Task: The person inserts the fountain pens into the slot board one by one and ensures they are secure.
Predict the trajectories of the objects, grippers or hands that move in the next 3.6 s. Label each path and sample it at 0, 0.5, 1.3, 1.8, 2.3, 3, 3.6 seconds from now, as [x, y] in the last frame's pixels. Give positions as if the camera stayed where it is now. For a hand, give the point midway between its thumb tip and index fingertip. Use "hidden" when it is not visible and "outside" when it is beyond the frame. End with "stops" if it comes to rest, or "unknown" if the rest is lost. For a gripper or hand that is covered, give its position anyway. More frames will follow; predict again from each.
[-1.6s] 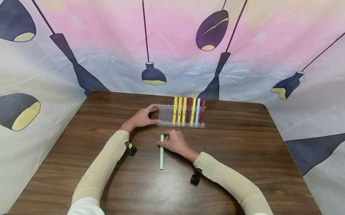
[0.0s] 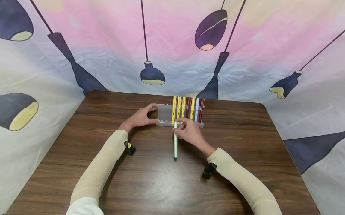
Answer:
light green fountain pen: [176, 140] [174, 124] [171, 110] stops
right hand: [169, 126] [168, 110] [166, 97] [165, 96] [164, 100] stops

